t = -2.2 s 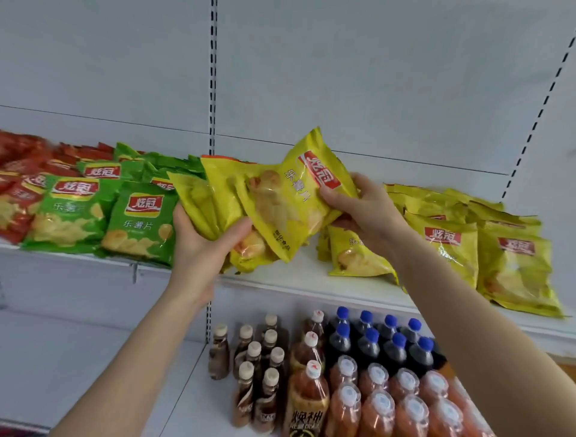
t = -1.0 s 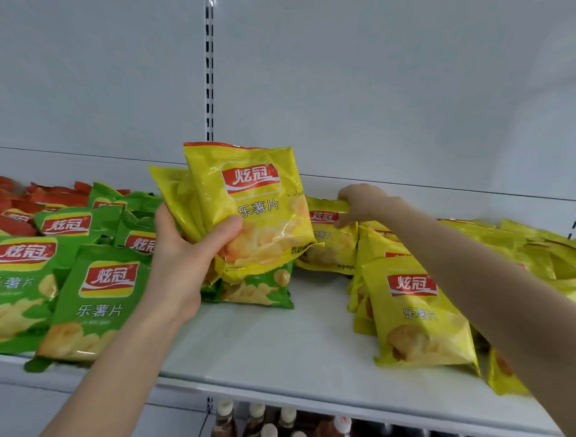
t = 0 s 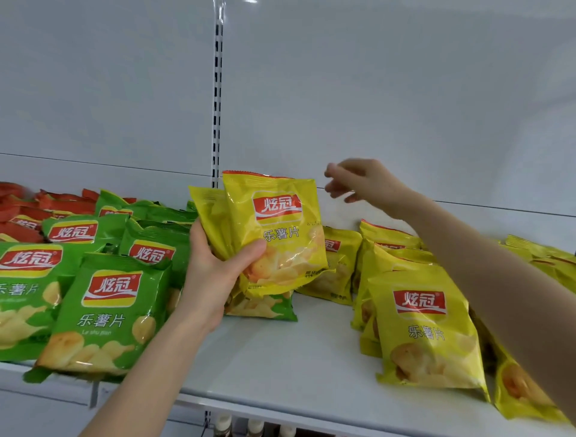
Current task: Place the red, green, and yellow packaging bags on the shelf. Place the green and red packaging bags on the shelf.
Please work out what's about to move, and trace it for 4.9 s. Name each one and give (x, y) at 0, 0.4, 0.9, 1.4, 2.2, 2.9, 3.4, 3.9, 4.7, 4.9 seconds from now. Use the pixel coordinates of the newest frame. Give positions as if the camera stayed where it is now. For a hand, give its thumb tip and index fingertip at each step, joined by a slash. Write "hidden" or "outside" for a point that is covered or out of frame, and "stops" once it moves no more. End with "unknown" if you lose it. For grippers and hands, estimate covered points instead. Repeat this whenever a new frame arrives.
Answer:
yellow chip bag with red top edge: (276, 232) (309, 219) (318, 217) (285, 215) (250, 201) (259, 202) (281, 215) (339, 242) hidden hidden
yellow chip bag: hidden (255, 220) (316, 287) (316, 287) (317, 297) (324, 265) (327, 268) (327, 268) hidden hidden
yellow chip bag: (214, 223) (229, 226) (250, 228) (230, 211) (191, 199) (202, 202) (223, 209) (230, 221) (322, 272) (332, 273)
left hand: (266, 244)/(227, 206) (258, 231)/(226, 207) (266, 243)/(243, 212) (278, 229)/(247, 202) (242, 214)/(207, 192) (252, 215)/(218, 195) (269, 226)/(242, 204) (235, 220)/(218, 205) (315, 272)/(287, 234) (315, 293)/(319, 259)
right hand: (326, 168)/(324, 175) (322, 198)/(325, 175) (329, 201)/(336, 179) (303, 195)/(310, 176) (313, 271)/(306, 254) (329, 241)/(328, 225) (321, 161)/(323, 154) (348, 219)/(348, 202) (324, 238)/(319, 212) (333, 237)/(323, 224)

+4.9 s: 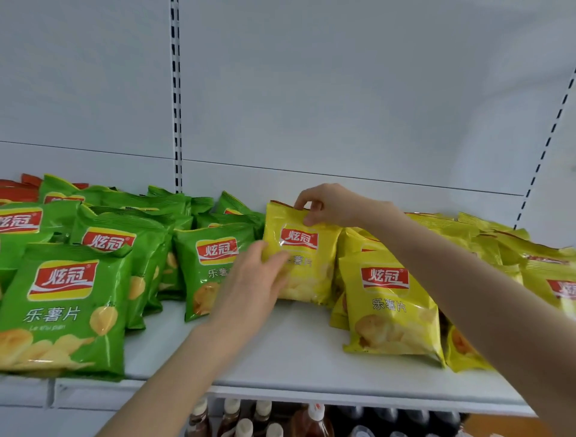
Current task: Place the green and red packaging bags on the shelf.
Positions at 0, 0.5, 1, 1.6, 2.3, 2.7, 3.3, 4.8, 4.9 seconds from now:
yellow chip bag: (301, 254) (309, 260) (283, 291) hidden hidden hidden hidden hidden hidden
left hand: (285, 275)/(289, 241) (263, 317)/(278, 294) (179, 344)/(171, 353) unknown
right hand: (302, 219)/(292, 207) (304, 215)/(302, 205) (161, 167)/(167, 176) unknown

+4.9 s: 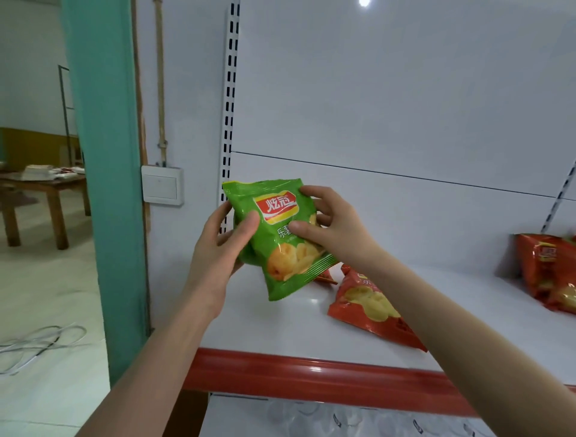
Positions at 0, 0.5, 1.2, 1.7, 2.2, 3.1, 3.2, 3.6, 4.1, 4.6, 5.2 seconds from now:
green chip bag: (247, 248) (222, 223) (176, 227) (218, 234) (218, 238) (313, 250) (348, 250) (453, 262) (486, 269) (493, 268) (512, 273)
green chip bag: (284, 236) (261, 221) (222, 220) (240, 220) (230, 212) (325, 222) (362, 222) (466, 235) (498, 241) (509, 242) (535, 258)
red chip bag: (326, 276) (326, 276) (307, 236) (299, 222) (291, 225) (392, 241) (431, 243) (536, 252) (560, 263) (570, 267) outside
red chip bag: (373, 306) (373, 306) (373, 306) (373, 306) (373, 306) (482, 300) (528, 304) outside outside outside outside
left hand: (268, 212)/(244, 199) (268, 222)/(234, 194) (225, 222)/(187, 201) (268, 226)/(224, 202) (271, 235)/(227, 209) (370, 250)/(317, 221) (410, 252)/(351, 221) (518, 261)/(451, 231) (550, 270)/(485, 236) (560, 272)/(493, 236) (568, 263)/(513, 244)
right hand: (286, 226)/(298, 190) (269, 213)/(278, 185) (301, 229)/(321, 210) (302, 218)/(325, 181) (372, 227)/(377, 222) (507, 274)/(517, 254) (553, 277)/(562, 250) outside outside outside outside

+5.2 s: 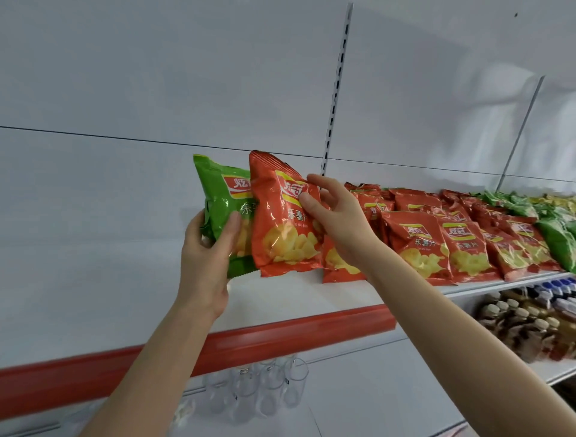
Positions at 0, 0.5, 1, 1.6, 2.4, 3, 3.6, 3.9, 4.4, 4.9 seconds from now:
green chip bag: (209, 230) (190, 239) (207, 233) (503, 254) outside outside outside outside outside outside
green chip bag: (229, 212) (231, 230) (261, 224) outside outside outside outside outside outside outside
red chip bag: (286, 216) (368, 252) (348, 256) (421, 276) hidden hidden hidden hidden hidden hidden
left hand: (237, 211)/(219, 201) (222, 224)/(205, 214) (241, 222)/(229, 205) (568, 266)/(515, 228) outside outside outside outside outside outside
right hand: (299, 192)/(304, 175) (375, 229)/(376, 215) (337, 240)/(352, 213) outside outside outside outside outside (574, 221)/(566, 214) outside

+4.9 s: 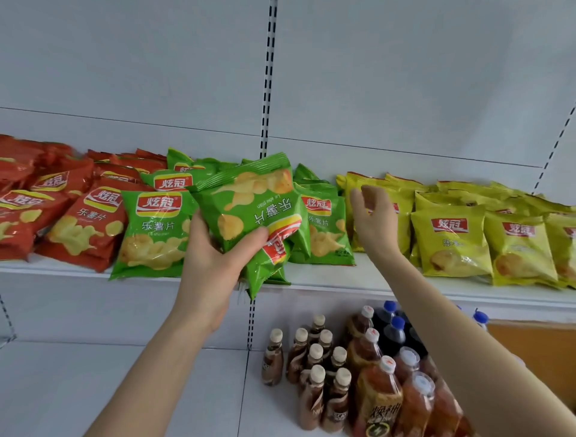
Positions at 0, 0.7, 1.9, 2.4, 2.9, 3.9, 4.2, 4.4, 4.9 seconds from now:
green chip bag: (255, 219) (329, 256) (326, 253) (334, 264) (333, 259) (332, 241) (329, 239) stops
left hand: (268, 236)/(238, 200) (336, 242)/(308, 200) (315, 216)/(273, 192) (330, 251)/(313, 243) (306, 238)/(310, 231) (312, 251)/(347, 217) (316, 253)/(347, 220) (344, 258)/(347, 229) (339, 253)/(339, 235)
right hand: (353, 187)/(359, 185) (340, 214)/(339, 203) (353, 242)/(351, 215) (358, 241)/(358, 217) (358, 253)/(350, 237) (344, 197)/(343, 205) (342, 196)/(345, 216) (343, 199)/(346, 203) (347, 197)/(351, 192)

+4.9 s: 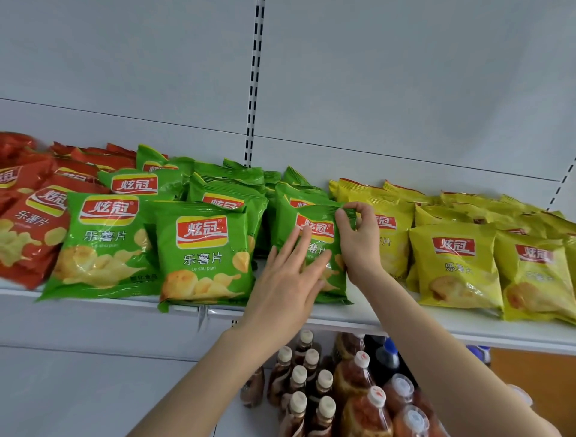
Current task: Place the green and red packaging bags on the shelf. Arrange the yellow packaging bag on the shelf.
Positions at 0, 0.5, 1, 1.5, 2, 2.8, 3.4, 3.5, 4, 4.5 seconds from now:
green chip bag: (312, 252) (304, 248) (300, 251) (300, 258) (293, 256) stops
yellow chip bag: (456, 267) (456, 267) (456, 267) (456, 267) (456, 267) (513, 274) (495, 263) (489, 262) (473, 261) (479, 255)
yellow chip bag: (536, 277) (536, 277) (536, 277) (536, 277) (536, 277) (536, 277) (547, 279) (548, 278) (557, 282) (538, 271)
left hand: (320, 276)/(323, 253) (299, 286)/(319, 250) (311, 291)/(305, 265) (314, 306)/(310, 267) (388, 328)/(377, 316) (504, 291)/(466, 239) (507, 289)/(461, 245) (490, 287)/(461, 241) (476, 280)/(465, 244) (510, 283)/(468, 242)
right hand: (335, 208)/(339, 204) (328, 197)/(332, 195) (334, 196)/(336, 194) (343, 203)/(345, 199) (429, 211)/(418, 217) (572, 288)/outside (569, 285)/outside outside (572, 282)/outside (541, 272)/(520, 251)

